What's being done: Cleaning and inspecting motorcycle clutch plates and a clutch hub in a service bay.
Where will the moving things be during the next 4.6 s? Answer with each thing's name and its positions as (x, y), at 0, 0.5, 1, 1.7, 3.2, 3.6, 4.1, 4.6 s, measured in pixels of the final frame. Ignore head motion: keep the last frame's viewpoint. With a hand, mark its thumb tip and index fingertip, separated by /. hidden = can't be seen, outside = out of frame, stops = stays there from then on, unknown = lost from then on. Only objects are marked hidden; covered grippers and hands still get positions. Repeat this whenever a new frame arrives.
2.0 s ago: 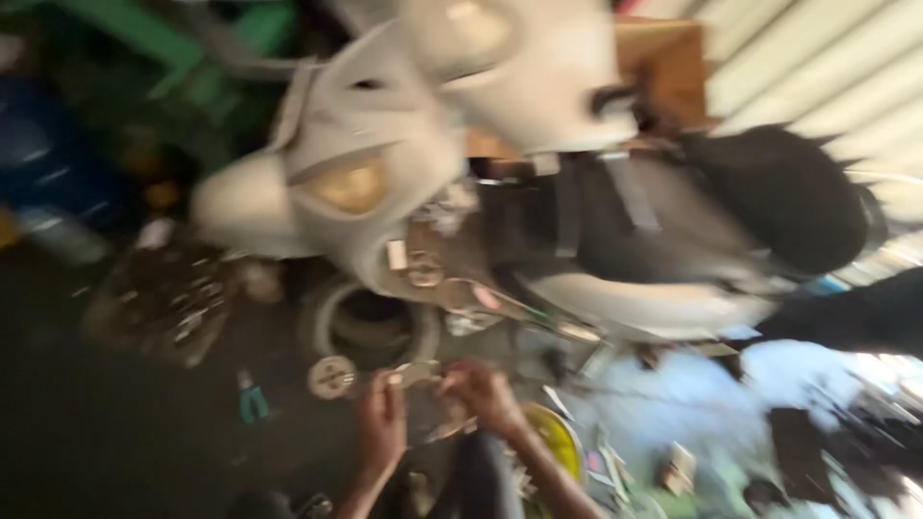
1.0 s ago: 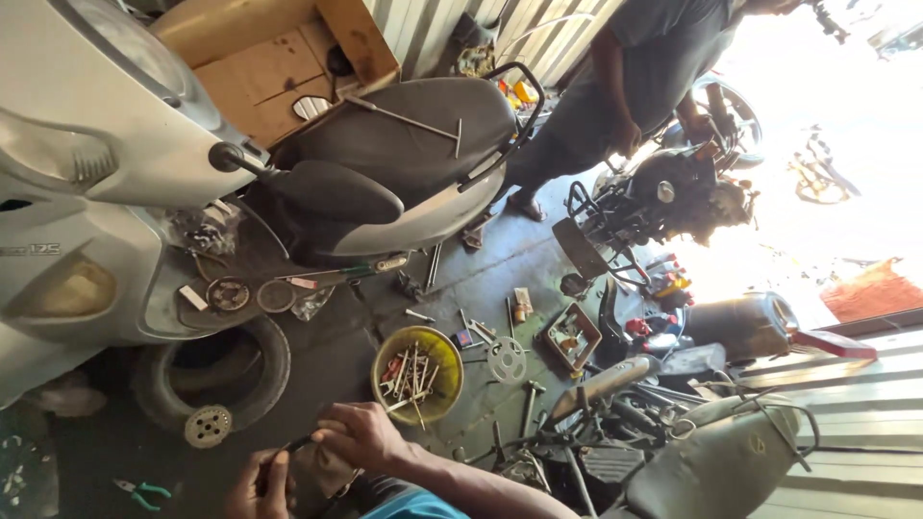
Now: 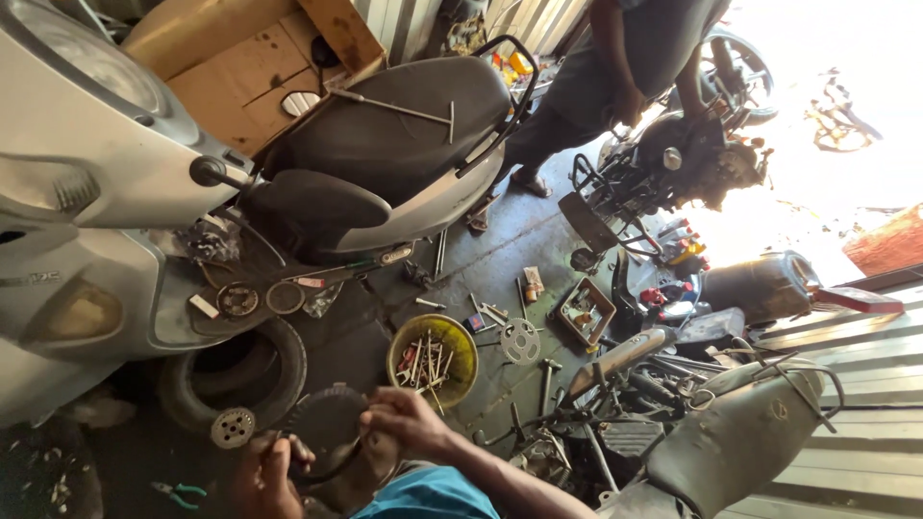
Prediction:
toothed clutch friction plate: (323, 434) (324, 437) (296, 419) (302, 412) (295, 416) (302, 420) (298, 411) (303, 417)
dirty beige rag: (375, 454) (382, 438) (381, 400) (381, 395) (372, 346) (311, 369) (311, 348) (315, 346)
left hand: (276, 444)/(283, 442) (291, 429)/(314, 385) (249, 418)/(281, 386) (248, 402)/(279, 368) (239, 411)/(267, 375) (228, 417)/(261, 366) (240, 423)/(272, 375) (241, 450)/(268, 369)
right hand: (364, 419)/(366, 416) (363, 410)/(366, 408) (362, 371)/(361, 371) (365, 361)/(364, 362) (373, 344)/(377, 327) (303, 429)/(296, 408) (303, 422)/(292, 397) (303, 390)/(302, 391)

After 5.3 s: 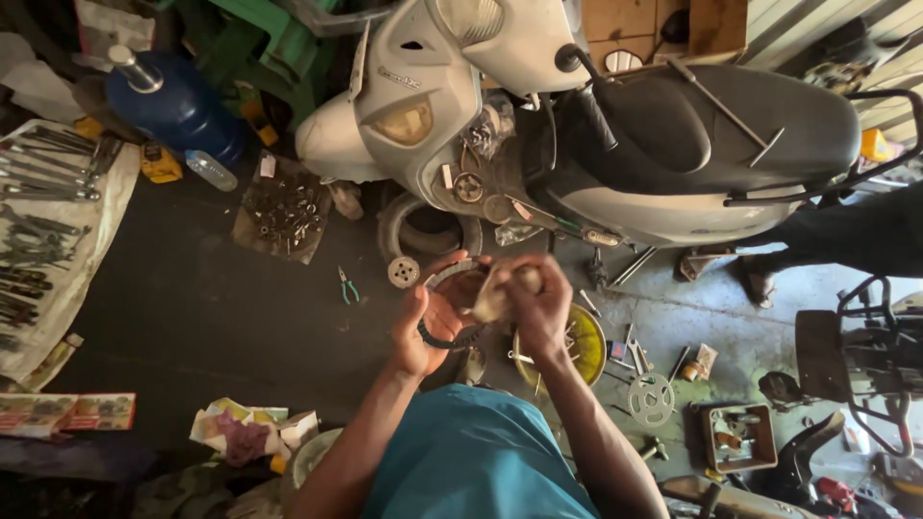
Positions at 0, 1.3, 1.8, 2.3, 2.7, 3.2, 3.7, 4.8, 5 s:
dirty beige rag: (500, 293) (498, 306) (488, 313) (489, 332) (480, 337) (476, 340) (470, 342) (488, 338) (469, 347)
left hand: (416, 292)/(461, 254) (402, 290)/(436, 244) (415, 276)/(450, 242) (423, 298)/(451, 269) (415, 299)/(440, 272) (419, 308)/(440, 278) (420, 309)/(438, 277) (415, 312)/(434, 278) (413, 314)/(433, 278)
right hand: (496, 281)/(507, 268) (517, 314)/(516, 298) (483, 326)/(488, 303) (489, 337)/(493, 321) (478, 341)/(482, 323) (478, 346)/(480, 328) (472, 348)/(477, 325) (484, 345)/(490, 331) (469, 353)/(474, 336)

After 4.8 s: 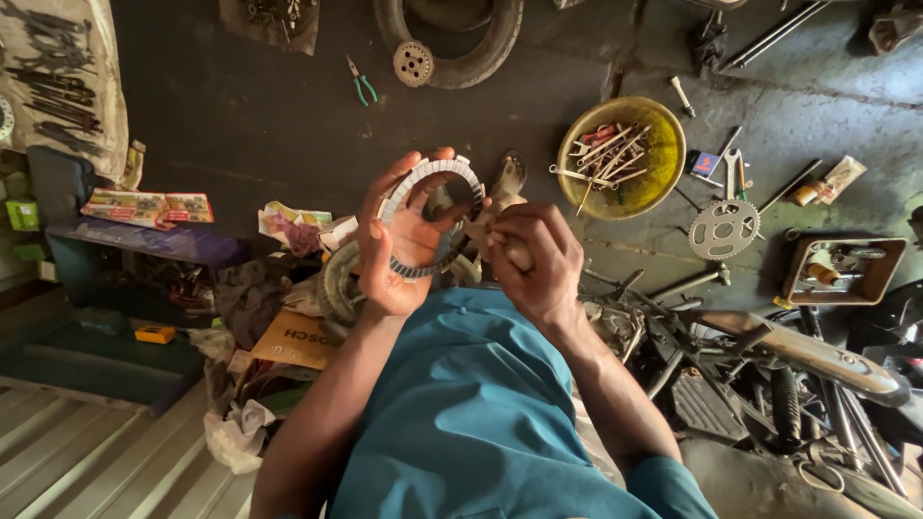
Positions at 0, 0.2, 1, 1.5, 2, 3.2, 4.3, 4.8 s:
toothed clutch friction plate: (428, 216) (428, 217) (412, 222) (431, 228) (454, 237) (432, 278) (409, 265) (450, 268)
dirty beige rag: (499, 231) (473, 240) (456, 265) (458, 294) (435, 263) (503, 285) (481, 287) (496, 223)
left hand: (373, 226)/(413, 156) (370, 230)/(409, 157) (354, 239)/(389, 165) (342, 249)/(410, 170) (399, 278)/(453, 203) (379, 289)/(408, 214) (374, 291)/(380, 200) (409, 280)/(439, 202)
right hand: (495, 236)/(501, 224) (474, 244)/(478, 229) (445, 272)/(446, 254) (460, 301)/(453, 278) (433, 264)/(432, 258) (492, 260)/(476, 251) (472, 294)/(468, 266) (474, 218)/(482, 206)

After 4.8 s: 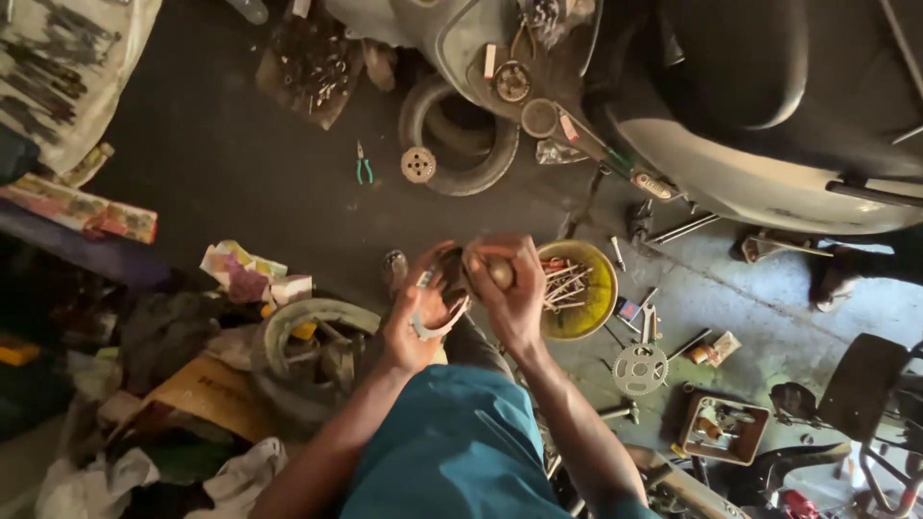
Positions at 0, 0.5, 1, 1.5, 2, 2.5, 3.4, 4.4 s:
toothed clutch friction plate: (440, 294) (442, 282) (438, 282) (428, 273) (423, 269) (409, 266) (409, 262) (432, 263)
dirty beige rag: (487, 268) (474, 257) (479, 251) (466, 249) (479, 257) (472, 299) (471, 275) (422, 302)
left hand: (408, 288)/(446, 244) (397, 273)/(449, 236) (409, 275)/(444, 232) (395, 271)/(438, 225) (383, 267)/(427, 224) (363, 265)/(409, 216) (360, 264)/(409, 212) (370, 258)/(433, 223)
right hand: (471, 261)/(482, 251) (422, 294)/(423, 281) (479, 245)/(486, 233) (463, 252)/(468, 236) (477, 256)/(483, 242) (478, 287)/(480, 273) (442, 310)/(443, 297) (404, 296)/(405, 284)

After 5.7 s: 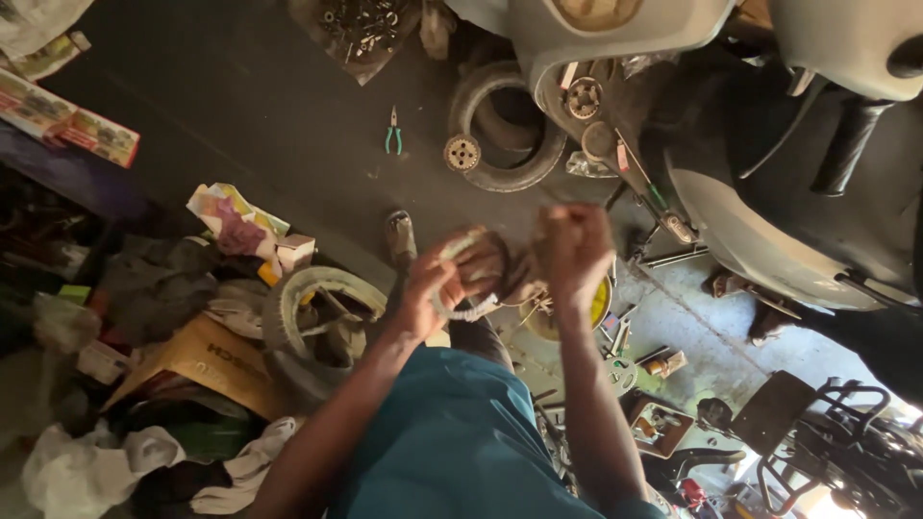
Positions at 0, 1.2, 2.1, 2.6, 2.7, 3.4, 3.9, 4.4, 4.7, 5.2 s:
toothed clutch friction plate: (470, 274) (449, 242) (479, 249) (483, 252) (475, 246) (440, 230) (539, 268) (516, 275) (488, 248) (514, 227)
dirty beige rag: (525, 267) (469, 259) (498, 235) (513, 225) (503, 231) (473, 279) (536, 313) (545, 284) (549, 270) (540, 256)
left hand: (451, 264)/(483, 228) (425, 224)/(465, 185) (454, 231)/(486, 194) (449, 232)/(489, 194) (439, 226)/(482, 187) (384, 215)/(436, 166) (483, 258)/(517, 207) (464, 272)/(490, 230) (451, 253)/(469, 220) (476, 213)/(472, 205)
right hand: (556, 211)/(560, 213) (468, 244)/(478, 233) (504, 215)/(517, 196) (518, 220)/(535, 212) (507, 231)/(522, 219) (460, 291)/(465, 275) (522, 311)/(527, 296) (533, 289)/(544, 284) (546, 271)/(547, 266) (540, 225)/(536, 228)

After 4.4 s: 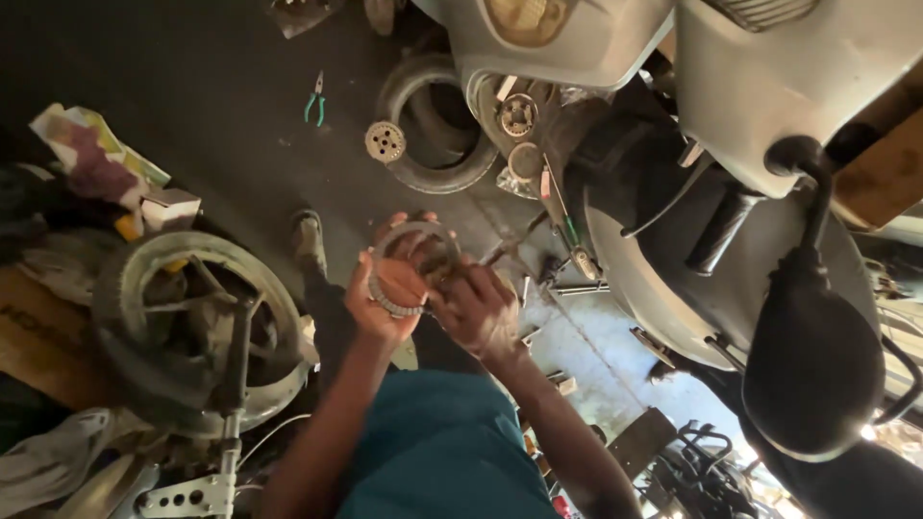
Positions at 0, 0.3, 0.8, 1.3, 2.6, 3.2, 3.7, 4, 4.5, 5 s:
toothed clutch friction plate: (414, 268) (382, 215) (425, 205) (411, 143) (418, 175) (415, 171) (422, 168) stops
dirty beige rag: (447, 285) (457, 272) (454, 258) (416, 214) (429, 227) (425, 221) (432, 220) (467, 224) (528, 224) (484, 207)
smooth steel clutch plate: (526, 160) (526, 160) (526, 160) (526, 160) (526, 160) (526, 160) (526, 160) (526, 160) (579, 198) (509, 180)
left hand: (359, 255)/(398, 216) (351, 232)/(381, 202) (395, 199)/(392, 189) (394, 169)/(399, 172) (399, 182)/(404, 172) (398, 181)/(402, 165) (398, 167)/(399, 153) (416, 152)/(411, 140) (448, 163)/(445, 158) (461, 158)/(471, 146)
right hand: (433, 288)/(446, 284) (453, 272)/(456, 267) (461, 227)/(456, 228) (445, 198)/(444, 195) (443, 208)/(445, 208) (441, 200)/(444, 203) (448, 197)/(453, 201) (510, 205)/(507, 204) (575, 219)/(569, 218) (505, 214)/(502, 214)

